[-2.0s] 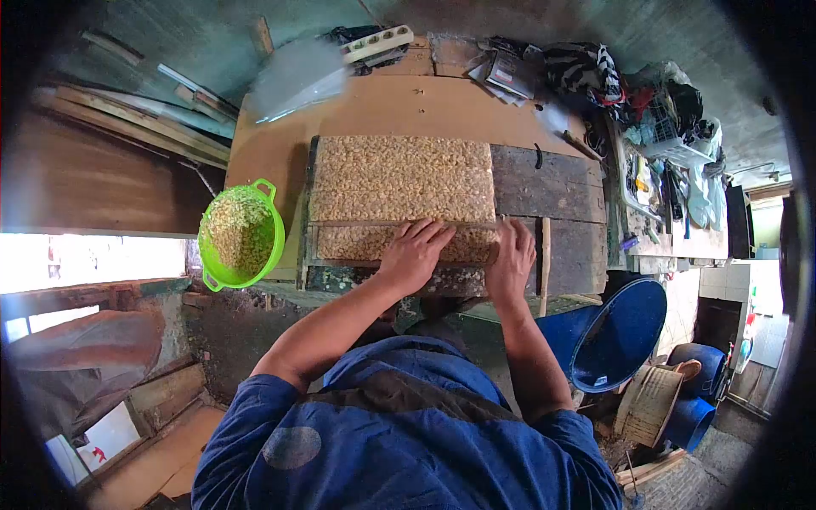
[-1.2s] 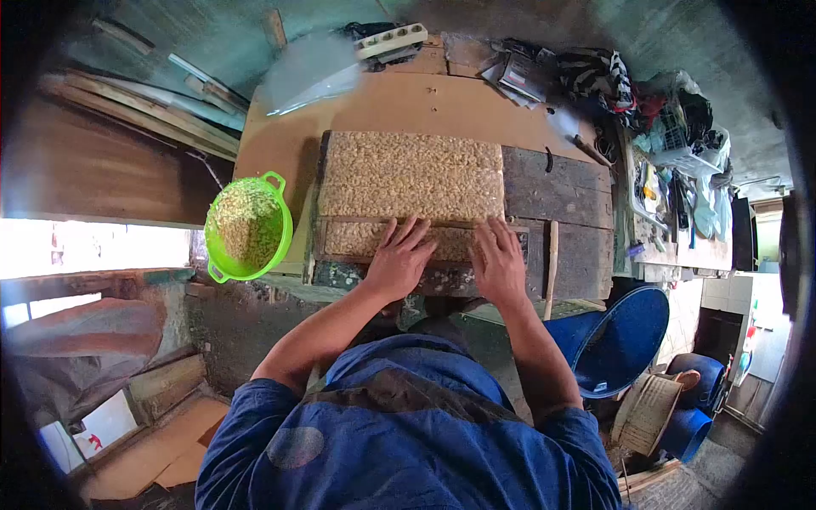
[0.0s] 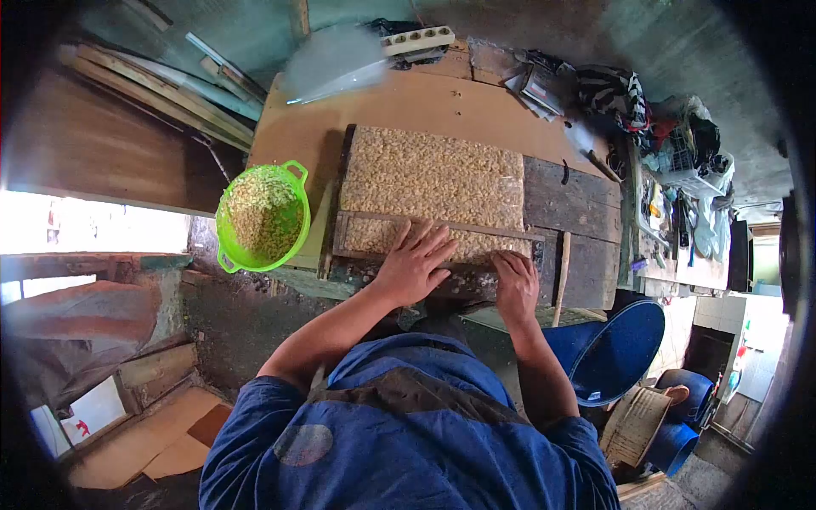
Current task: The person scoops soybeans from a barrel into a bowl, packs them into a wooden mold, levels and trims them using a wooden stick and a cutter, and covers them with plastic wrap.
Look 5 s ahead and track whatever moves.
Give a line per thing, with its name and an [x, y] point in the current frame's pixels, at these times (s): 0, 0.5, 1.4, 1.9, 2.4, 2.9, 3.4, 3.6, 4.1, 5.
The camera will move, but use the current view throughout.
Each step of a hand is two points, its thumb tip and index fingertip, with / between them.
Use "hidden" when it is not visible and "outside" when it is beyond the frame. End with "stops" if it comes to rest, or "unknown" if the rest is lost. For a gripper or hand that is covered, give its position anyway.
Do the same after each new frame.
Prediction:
small curved black cutter: [565, 172] [565, 172] [579, 174] [474, 258] [466, 258] [473, 270] [520, 303] [532, 303] [536, 269] [538, 272]
left hand: [443, 272]/[452, 240] [450, 286]/[454, 251] [448, 284]/[452, 248] [437, 287]/[448, 255] [436, 285]/[450, 250] [440, 285]/[446, 255] [474, 292]/[480, 260] [511, 298]/[519, 266] [501, 298]/[511, 267] [502, 301]/[509, 266]
right hand: [503, 273]/[495, 254] [559, 193]/[566, 189] [579, 181]/[583, 182] [479, 274]/[484, 265] [473, 269]/[477, 261] [480, 283]/[484, 275] [524, 317]/[527, 310] [535, 319]/[539, 313] [537, 285]/[540, 278] [537, 287]/[543, 281]

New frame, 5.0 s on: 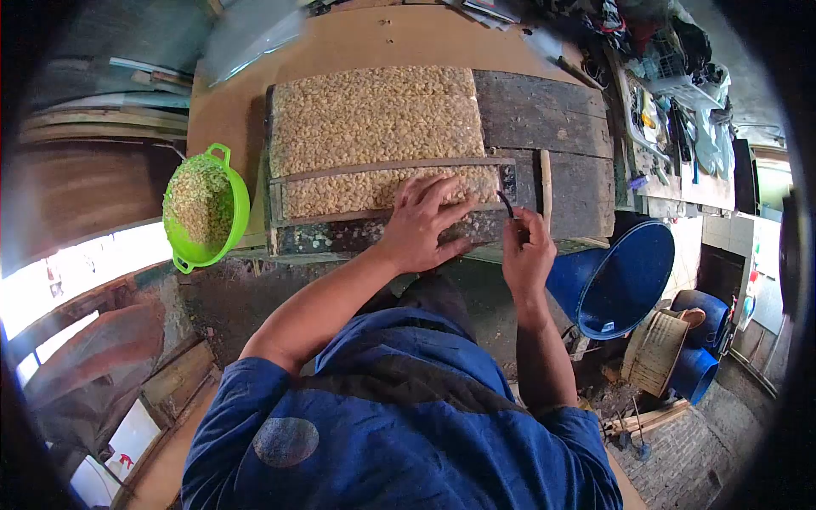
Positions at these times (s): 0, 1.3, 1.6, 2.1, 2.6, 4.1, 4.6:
small curved black cutter: [506, 204] [444, 202] [435, 207] [365, 203] [350, 203] [292, 211] [299, 199]
left hand: [468, 245]/[470, 201] [425, 247]/[417, 199] [386, 250]/[383, 206] unknown
right hand: [511, 222]/[517, 213] [455, 219]/[457, 208] [445, 222]/[449, 213] [378, 216]/[380, 206] [368, 216]/[368, 206] [312, 218]/[306, 208] [317, 206]/[314, 195]

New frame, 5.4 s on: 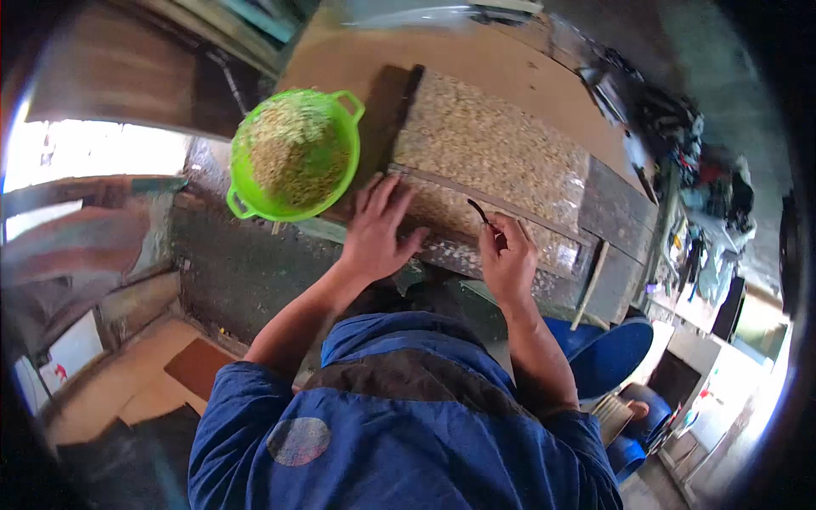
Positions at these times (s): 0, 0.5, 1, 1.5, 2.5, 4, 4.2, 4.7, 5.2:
rectangular wooden mold frame: [485, 221] [485, 221] [485, 221] [485, 221] [485, 221] [474, 262] [472, 256] stops
small curved black cutter: [479, 210] [582, 266] [590, 265] [607, 265] [616, 180] stops
left hand: [421, 232]/[415, 187] [514, 280]/[528, 237] [530, 286]/[549, 248] [546, 278]/[556, 239] [407, 271]/[393, 231] [367, 273]/[355, 245] [368, 265]/[358, 238] [372, 257]/[362, 230] [375, 253]/[365, 225]
right hand: [488, 228]/[491, 216] [577, 280]/[584, 274] [584, 278]/[589, 271] [601, 277]/[605, 272] [615, 191]/[614, 190] [560, 313]/[564, 301] [558, 308]/[561, 297] [562, 302]/[567, 291] [562, 302]/[567, 291]

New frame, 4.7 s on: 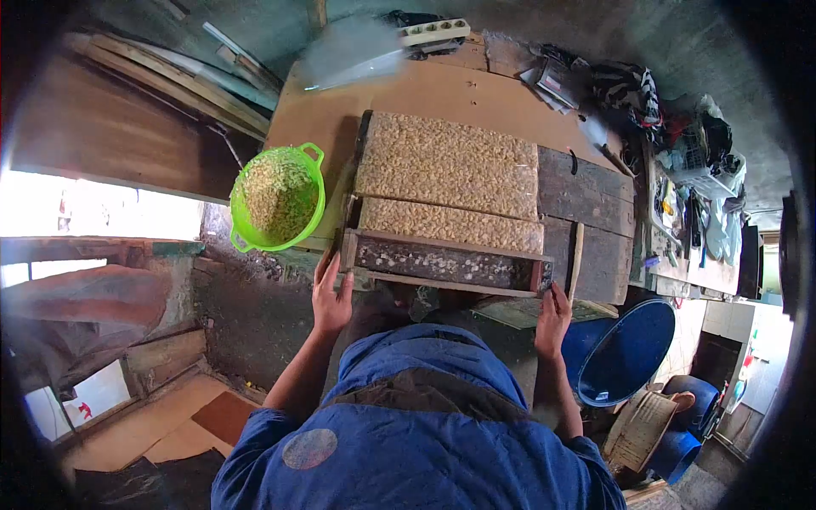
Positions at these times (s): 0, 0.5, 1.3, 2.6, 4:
left hand: [349, 275]/[339, 253] [349, 269]/[338, 246] [365, 216]/[356, 219] [313, 292]/[307, 286] [317, 323]/[310, 315]
right hand: [547, 292]/[551, 281] [547, 292]/[551, 281] [548, 289]/[549, 281] [529, 150]/[531, 142] outside

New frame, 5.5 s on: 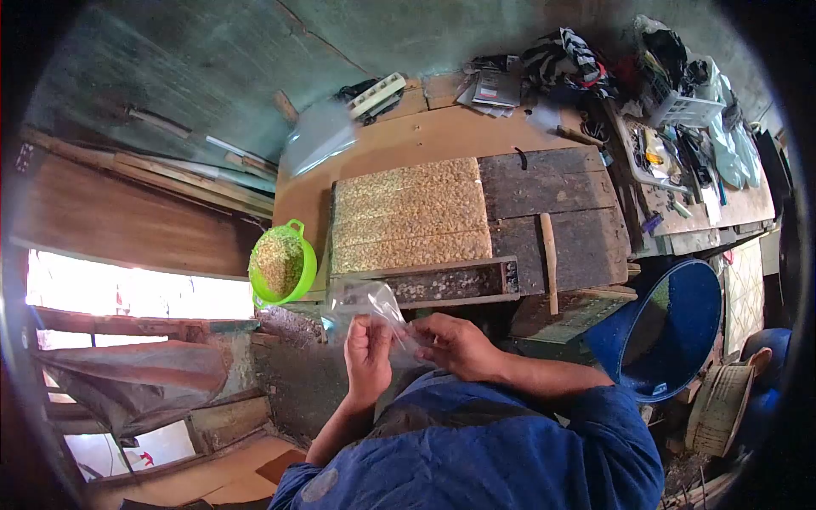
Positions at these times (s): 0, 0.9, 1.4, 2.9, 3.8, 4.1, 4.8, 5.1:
clear plastic sheet: [372, 312] [361, 282] [404, 289] [404, 295] [408, 286] [408, 287] [403, 286] [397, 287]
left hand: [386, 324]/[385, 323] [291, 288]/[288, 281] [346, 324]/[344, 318] [362, 333]/[342, 302] [367, 315]/[354, 292] [366, 313]/[353, 292] [332, 295]/[329, 291] [331, 300]/[327, 297]
right hand: [416, 349]/[412, 332] [467, 252]/[463, 245] [492, 312]/[488, 302] [465, 330]/[480, 297] [454, 302]/[470, 280] stops

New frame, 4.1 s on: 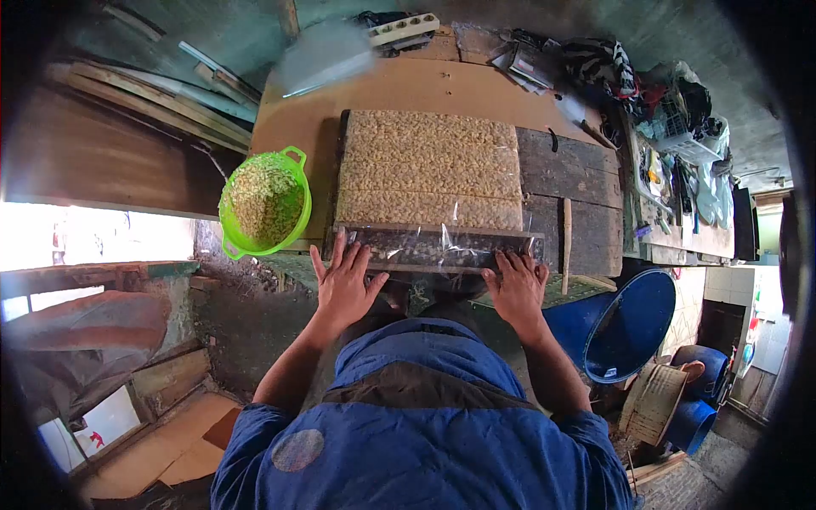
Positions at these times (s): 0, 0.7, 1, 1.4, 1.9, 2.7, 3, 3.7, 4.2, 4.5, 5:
clear plastic sheet: [437, 249] [429, 247] [426, 247] [430, 243] [422, 244] [390, 258] [420, 262] [445, 233] [443, 249] stops
left hand: [384, 275]/[365, 247] [335, 247]/[329, 242] [342, 255]/[338, 252] [379, 287]/[377, 277] [344, 277]/[346, 269] [243, 265]/[233, 238] [395, 257]/[398, 232] [342, 255]/[340, 252] [364, 298]/[360, 276] [379, 296]/[364, 257] [379, 291]/[362, 253]
right hand: [486, 273]/[501, 251] [484, 273]/[499, 253] [484, 272]/[500, 252] [485, 273]/[500, 252] [487, 258]/[501, 225] [466, 244]/[457, 231] [464, 270]/[453, 250] [563, 263]/[566, 255] [507, 304]/[504, 285] [485, 303]/[502, 270] [493, 280]/[508, 256]

